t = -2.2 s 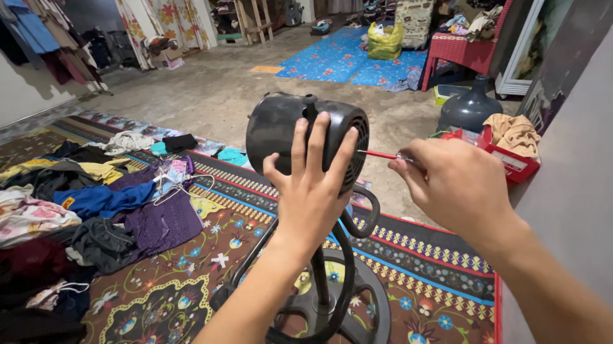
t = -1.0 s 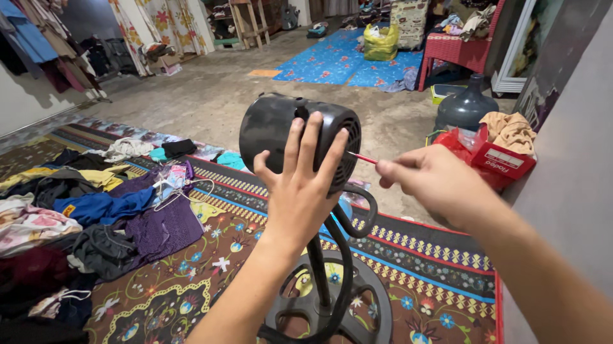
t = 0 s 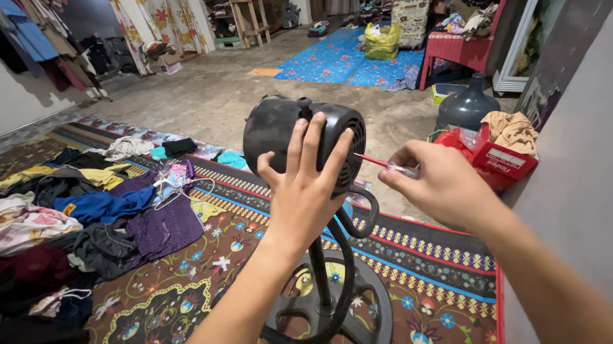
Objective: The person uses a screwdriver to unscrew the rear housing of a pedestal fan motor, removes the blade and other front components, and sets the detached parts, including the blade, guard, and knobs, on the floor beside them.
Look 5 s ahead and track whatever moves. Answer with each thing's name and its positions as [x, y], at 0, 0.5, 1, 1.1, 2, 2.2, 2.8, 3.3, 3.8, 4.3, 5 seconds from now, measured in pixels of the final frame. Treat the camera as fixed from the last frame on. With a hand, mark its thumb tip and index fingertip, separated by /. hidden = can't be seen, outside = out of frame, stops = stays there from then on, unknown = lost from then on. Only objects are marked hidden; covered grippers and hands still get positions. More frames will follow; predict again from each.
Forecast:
small red screwdriver: [387, 165] [386, 168] [386, 169] [388, 174] [351, 204] [354, 206] [248, 235] outside outside [88, 52] [206, 37]
left hand: [345, 191]/[349, 132] [350, 192]/[351, 132] [349, 204]/[358, 142] [351, 204]/[360, 146] [254, 157]/[259, 151] [251, 161]/[254, 154] [144, 223]/[157, 223] outside outside [13, 21]/[32, 33] [173, 13]/[183, 20]
right hand: [380, 177]/[392, 167] [381, 176]/[386, 178] [385, 162]/[380, 191] [402, 177]/[399, 196] [351, 215]/[345, 222] [355, 221]/[351, 228] [240, 240]/[249, 248] outside outside [74, 45]/[93, 57] [197, 34]/[206, 42]

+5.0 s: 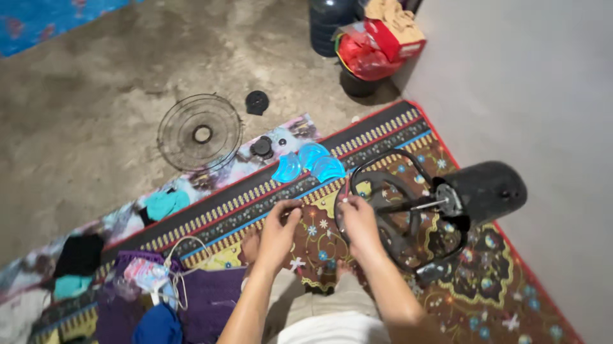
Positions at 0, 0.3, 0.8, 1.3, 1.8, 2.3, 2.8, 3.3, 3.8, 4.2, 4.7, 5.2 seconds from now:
small red screwdriver: [346, 197] [281, 164] [246, 147] [272, 112] [274, 125] [274, 121] [271, 113] [261, 90] [230, 261] [311, 270] [362, 257] [392, 250]
round black vented motor cover: [257, 102] [257, 102] [257, 102] [257, 102] [257, 102] [258, 103] [258, 91] [264, 92] [261, 225] [322, 232] [396, 235] [382, 244]
left hand: [298, 211]/[300, 204] [240, 169]/[244, 166] [213, 148]/[214, 145] [247, 110]/[241, 105] [258, 114]/[243, 105] [263, 108]/[247, 100] [253, 95]/[240, 73] [239, 80]/[253, 58] [243, 189]/[262, 185] [307, 184]/[320, 188] [416, 183]/[428, 167] [417, 177]/[418, 176]
right hand: [341, 204]/[339, 198] [274, 167]/[274, 165] [243, 146]/[243, 146] [268, 112]/[271, 115] [271, 125]/[273, 127] [271, 124]/[274, 125] [269, 77]/[275, 77] [257, 83]/[272, 81] [228, 243]/[254, 248] [305, 252]/[326, 256] [410, 253]/[422, 251] [405, 239]/[404, 235]

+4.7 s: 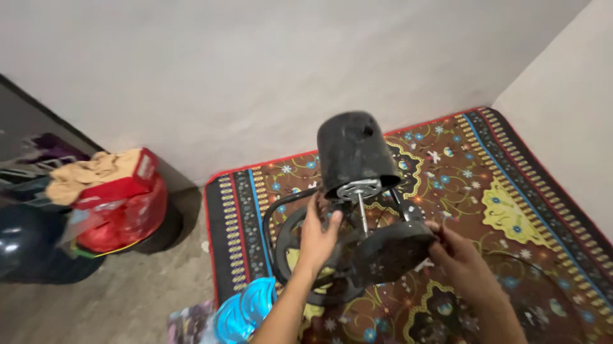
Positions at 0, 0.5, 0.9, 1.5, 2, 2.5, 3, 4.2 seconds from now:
small red screwdriver: outside [427, 268] [403, 237] [404, 238] [415, 239] [432, 233] [426, 205] [409, 195]
black pedestal fan body with motor housing: [356, 156] [355, 177] [361, 182] [361, 173] [361, 170] [356, 172] [356, 161] [348, 182]
round black vented motor cover: [393, 252] [396, 275] [372, 273] [370, 261] [374, 255] [369, 234] [365, 211] [356, 199]
left hand: [338, 212]/[315, 191] [328, 208]/[325, 205] [338, 218]/[333, 215] [340, 212]/[327, 199] [345, 212]/[329, 196] [335, 219]/[326, 204] [334, 212]/[321, 189] [317, 215]/[318, 191]
right hand: [431, 244]/[423, 227] [402, 243]/[395, 242] [400, 250]/[385, 235] [398, 247]/[386, 231] [405, 247]/[397, 227] [411, 238]/[407, 217] [403, 211]/[403, 188] [388, 196]/[396, 184]

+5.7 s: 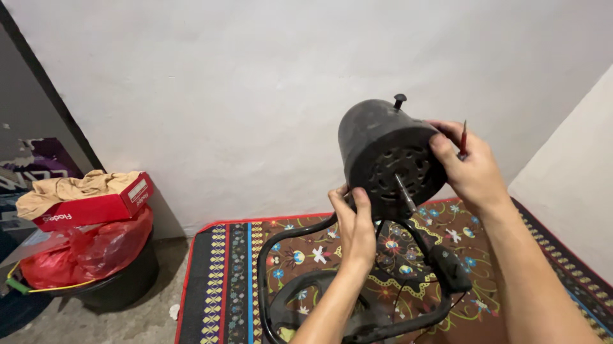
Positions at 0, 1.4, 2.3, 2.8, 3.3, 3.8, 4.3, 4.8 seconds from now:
small red screwdriver: [464, 143] [466, 177] [442, 208] [435, 210] [434, 217] [430, 230] [432, 216] [442, 219]
black pedestal fan body with motor housing: [383, 145] [395, 151] [393, 150] [393, 150] [390, 184] [374, 220] [391, 173] [392, 147]
round black vented motor cover: [397, 172] [408, 182] [405, 185] [406, 180] [404, 191] [380, 219] [407, 181] [408, 175]
left hand: [358, 188]/[352, 187] [351, 161]/[349, 156] [344, 179]/[347, 173] [359, 203]/[354, 192] [355, 214]/[353, 203] [353, 226]/[365, 219] [350, 205]/[373, 203] [357, 207]/[373, 202]
right hand: [434, 137]/[426, 128] [450, 173]/[435, 146] [416, 200]/[416, 198] [413, 206]/[417, 220] [416, 213]/[407, 215] [411, 226]/[409, 236] [419, 210]/[419, 229] [421, 208]/[413, 223]

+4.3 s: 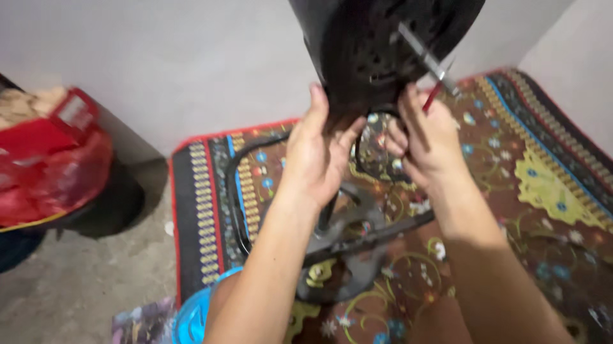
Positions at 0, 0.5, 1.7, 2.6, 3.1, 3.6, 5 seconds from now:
small red screwdriver: [433, 94] [448, 95] [436, 92] [436, 93] [494, 48] outside outside
black pedestal fan body with motor housing: [374, 29] outside outside outside outside outside outside
round black vented motor cover: [397, 40] [400, 28] [386, 28] [385, 41] [403, 30] [393, 15] [388, 32]
left hand: [311, 90]/[348, 84] [321, 93]/[346, 82] [291, 65]/[334, 61] [336, 94]/[322, 64] [332, 63]/outside outside [325, 50]/[310, 32]
right hand: [415, 86]/[413, 115] [417, 83]/[405, 108] [418, 88]/[404, 109] [398, 95]/[392, 79] [445, 63]/[434, 41] outside outside

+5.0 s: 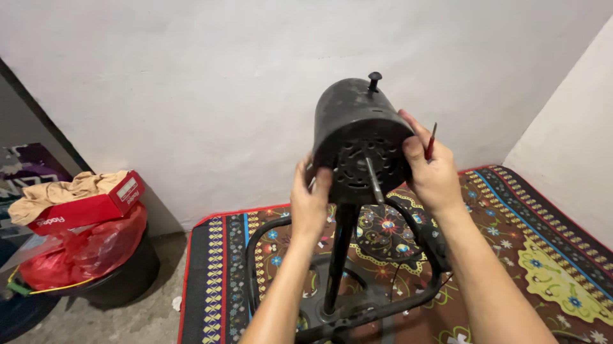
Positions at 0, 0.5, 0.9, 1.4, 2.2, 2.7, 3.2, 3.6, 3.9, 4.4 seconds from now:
small red screwdriver: [430, 146] [434, 143] [434, 142] [433, 131] [443, 145] [444, 150] [404, 195] [403, 198] [402, 194] [420, 173]
left hand: [327, 167]/[318, 153] [329, 188]/[323, 177] [329, 189]/[320, 167] [325, 180]/[326, 168] [325, 189]/[322, 178] [320, 188]/[317, 173] [323, 192]/[321, 179] [324, 188]/[320, 176] [324, 186]/[321, 177] [317, 177]/[309, 158]
right hand: [405, 139]/[399, 117] [414, 137]/[401, 116] [411, 137]/[399, 117] [411, 119]/[394, 114] [409, 135]/[401, 123] [404, 144]/[403, 125] [379, 196]/[381, 198] [382, 193]/[378, 187] [383, 191]/[381, 191] [392, 179]/[392, 174]

